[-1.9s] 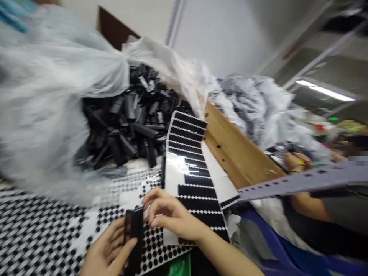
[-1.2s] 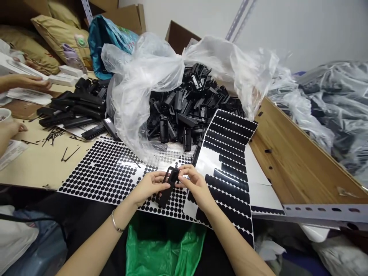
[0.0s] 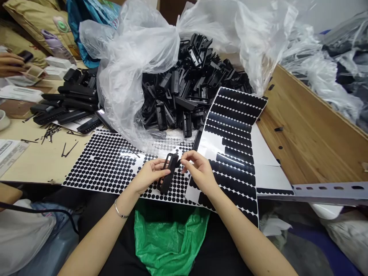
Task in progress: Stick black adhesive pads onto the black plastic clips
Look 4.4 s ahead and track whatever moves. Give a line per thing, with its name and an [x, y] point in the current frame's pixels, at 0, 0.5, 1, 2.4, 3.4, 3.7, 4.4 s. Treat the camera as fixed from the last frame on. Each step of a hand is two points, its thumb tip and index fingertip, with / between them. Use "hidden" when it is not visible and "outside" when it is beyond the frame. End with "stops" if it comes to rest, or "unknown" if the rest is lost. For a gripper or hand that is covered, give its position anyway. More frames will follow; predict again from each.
right hand: [180, 158]/[182, 161] [174, 159]/[176, 161] [173, 160]/[176, 161] [173, 161]/[175, 162] [173, 163]/[175, 163] [171, 165]/[172, 159] [170, 171]/[167, 157]

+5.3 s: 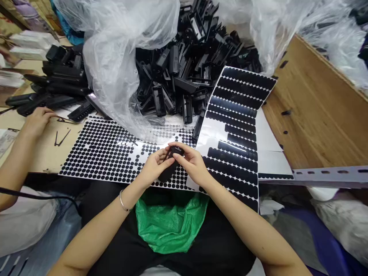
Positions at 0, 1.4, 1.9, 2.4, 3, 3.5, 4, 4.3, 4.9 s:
black plastic clip: [171, 163] [179, 187] [177, 183] [190, 146] [159, 147] [162, 164] [170, 154] [169, 155] [167, 154]
left hand: [177, 157]/[175, 151] [180, 181]/[180, 170] [176, 178]/[175, 167] [179, 172]/[177, 160] [154, 145]/[151, 139] [168, 152]/[166, 150] [174, 156]/[165, 144] [176, 159]/[168, 149] [175, 158]/[165, 148]
right hand: [172, 152]/[167, 144] [208, 149]/[208, 147] [190, 151]/[186, 135] [208, 139]/[210, 137] [180, 150]/[175, 147] [179, 155]/[177, 156] [179, 150]/[180, 154] [173, 152]/[174, 157] [173, 153]/[174, 156]

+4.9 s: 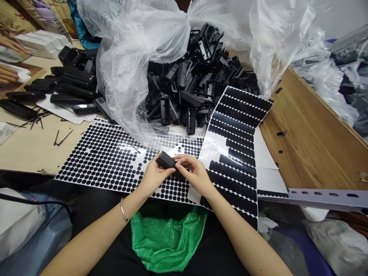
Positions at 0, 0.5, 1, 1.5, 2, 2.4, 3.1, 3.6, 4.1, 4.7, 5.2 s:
black plastic clip: [170, 163] [170, 164] [171, 165] [166, 155] [165, 156] [170, 160] [171, 156] [181, 169] [185, 172] [179, 180] [173, 173]
sheet of oblong black pads: [232, 149] [232, 149] [232, 149] [232, 149] [231, 152] [231, 156] [214, 156] [225, 165] stops
black adhesive pad: hidden hidden hidden hidden hidden [220, 165] [203, 158] [198, 157] [198, 164] [190, 166] [181, 161]
left hand: [178, 169]/[167, 157] [177, 169]/[168, 156] [176, 172]/[169, 158] [168, 156]/[163, 151] [167, 156]/[166, 152] [170, 155]/[169, 150] [164, 156]/[165, 151] [176, 167]/[175, 162] [183, 173]/[184, 169] [181, 171]/[188, 167] [164, 155]/[174, 156]
right hand: [176, 164]/[177, 166] [174, 165]/[178, 169] [172, 169]/[173, 170] [203, 154]/[204, 144] [212, 165]/[216, 168] [222, 158]/[224, 164] [208, 156]/[208, 161] [204, 158]/[204, 162] [204, 162]/[205, 164] [195, 163]/[197, 166] [201, 160]/[202, 161]

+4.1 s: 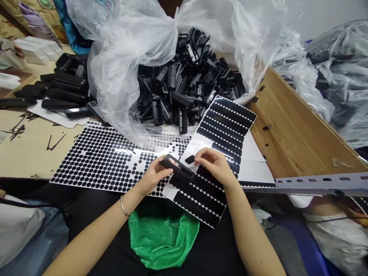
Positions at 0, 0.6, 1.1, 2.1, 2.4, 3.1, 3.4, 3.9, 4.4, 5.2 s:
black plastic clip: [178, 168] [171, 175] [166, 169] [157, 163] [156, 164] [157, 169] [161, 170] [165, 169] [157, 158] [157, 159]
sheet of oblong black pads: [211, 157] [211, 157] [213, 158] [218, 153] [231, 147] [233, 143] [229, 140] stops
black adhesive pad: [190, 159] [182, 162] [173, 157] [163, 153] [162, 154] [168, 154] [171, 156] [173, 152] [164, 165] [164, 167]
left hand: [175, 169]/[176, 165] [173, 167]/[179, 162] [157, 152]/[166, 153] [148, 147]/[156, 150] [147, 147]/[154, 150] [149, 149]/[158, 151] [154, 151]/[164, 151] [162, 154]/[169, 147] [156, 147]/[158, 141] [157, 148]/[158, 141]
right hand: [195, 157]/[196, 159] [186, 158]/[188, 162] [193, 156]/[194, 157] [235, 151]/[246, 145] [240, 140]/[253, 126] [202, 137]/[199, 133] [173, 154]/[174, 156] [175, 152]/[176, 156] [163, 167]/[166, 170] [166, 166]/[166, 169]

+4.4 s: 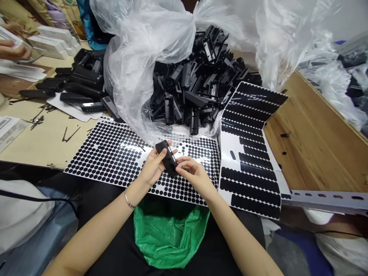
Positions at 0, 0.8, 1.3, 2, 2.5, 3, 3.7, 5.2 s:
left hand: [168, 147]/[169, 141] [168, 148]/[169, 141] [169, 149]/[169, 142] [170, 150]/[169, 143] [172, 152]/[170, 145] [171, 153]/[169, 147] [158, 144]/[161, 137] [178, 161]/[168, 151]
right hand: [174, 168]/[176, 172] [176, 167]/[176, 171] [175, 167]/[176, 171] [174, 167]/[176, 172] [172, 167]/[176, 172] [172, 165]/[177, 171] [172, 174]/[178, 161] [186, 166]/[182, 161]

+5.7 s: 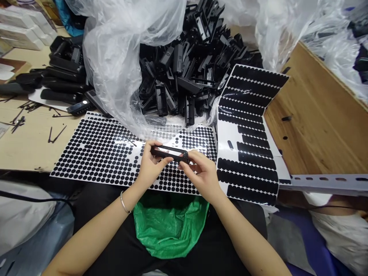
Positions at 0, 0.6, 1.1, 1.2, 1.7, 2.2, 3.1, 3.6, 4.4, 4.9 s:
black plastic clip: [170, 154] [175, 161] [172, 159] [173, 159] [170, 160] [168, 161] [173, 162] [167, 152] [167, 164] [174, 170]
left hand: [175, 156]/[161, 146] [174, 164]/[164, 148] [172, 162]/[158, 147] [173, 164]/[158, 148] [175, 167]/[157, 150] [175, 166]/[155, 151] [175, 165]/[162, 149] [161, 147]/[154, 142] [155, 147]/[154, 144] [170, 153]/[170, 155]
right hand: [180, 162]/[177, 158] [185, 176]/[177, 163] [189, 170]/[180, 160] [188, 170]/[180, 163] [184, 170]/[177, 162] [181, 167]/[175, 163] [170, 169]/[175, 162] [217, 138]/[217, 132] [225, 137]/[223, 136] [180, 129]/[179, 121]

